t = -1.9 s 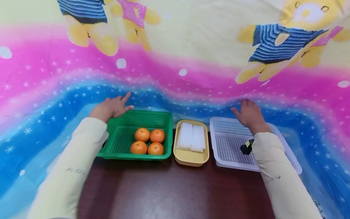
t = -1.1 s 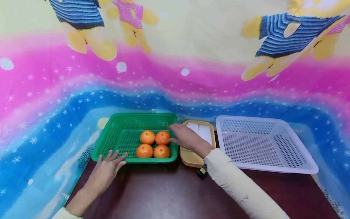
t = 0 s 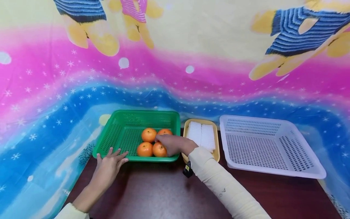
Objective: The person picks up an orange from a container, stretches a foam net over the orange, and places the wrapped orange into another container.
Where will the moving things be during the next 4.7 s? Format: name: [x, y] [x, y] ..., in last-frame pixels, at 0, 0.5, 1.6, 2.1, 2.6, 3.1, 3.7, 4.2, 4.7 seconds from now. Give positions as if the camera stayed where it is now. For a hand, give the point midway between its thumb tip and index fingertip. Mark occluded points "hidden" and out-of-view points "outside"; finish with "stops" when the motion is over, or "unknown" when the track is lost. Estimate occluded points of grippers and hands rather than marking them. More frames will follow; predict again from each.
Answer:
orange: [160, 150] [166, 135] [196, 155] [201, 170] [203, 182] [206, 193] [207, 196] stops
right hand: [162, 149] [165, 135] [196, 156] [201, 170] [204, 182] [208, 193] [207, 196] stops

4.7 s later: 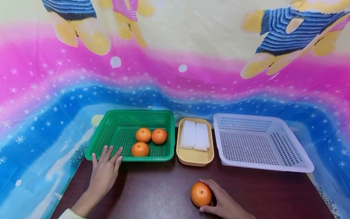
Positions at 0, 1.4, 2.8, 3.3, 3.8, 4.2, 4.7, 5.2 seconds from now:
white foam net sleeve: [188, 134] [188, 134] [188, 131] [195, 126] [201, 132] [207, 140] [208, 155] [206, 168]
left hand: [123, 152] [180, 157] [191, 161] [191, 161] [191, 162] [191, 160] [200, 164] [200, 172]
right hand: [201, 195] [195, 139] [192, 132] [199, 126] [204, 131] [210, 139] [211, 154] [208, 170]

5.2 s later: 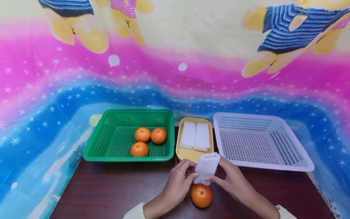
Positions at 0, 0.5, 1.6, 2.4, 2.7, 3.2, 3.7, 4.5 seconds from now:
white foam net sleeve: [206, 168] [205, 174] [205, 186] [204, 193] [205, 193] [205, 189] [205, 190] [204, 193]
left hand: [201, 173] [202, 179] [201, 189] [201, 190] [201, 192] [202, 192] [203, 191] [205, 189]
right hand: [209, 170] [212, 182] [211, 193] [212, 196] [213, 197] [209, 193] stops

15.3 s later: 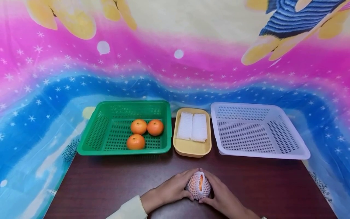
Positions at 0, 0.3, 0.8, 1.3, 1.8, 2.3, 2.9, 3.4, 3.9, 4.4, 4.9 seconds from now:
orange: [199, 186] [199, 186] [199, 167] [198, 153] [197, 148] [198, 145] [200, 143] [201, 142] [201, 142] [199, 139] [197, 137]
white foam net sleeve: [199, 186] [199, 186] [200, 165] [198, 152] [198, 148] [199, 144] [200, 142] [201, 141] [201, 141] [199, 138] [197, 135]
left hand: [199, 183] [198, 183] [200, 163] [198, 147] [197, 143] [198, 139] [200, 137] [200, 137] [201, 137] [199, 137] [195, 134]
right hand: [202, 186] [201, 187] [207, 166] [207, 147] [205, 142] [206, 138] [208, 136] [209, 137] [209, 138] [209, 135] [204, 137]

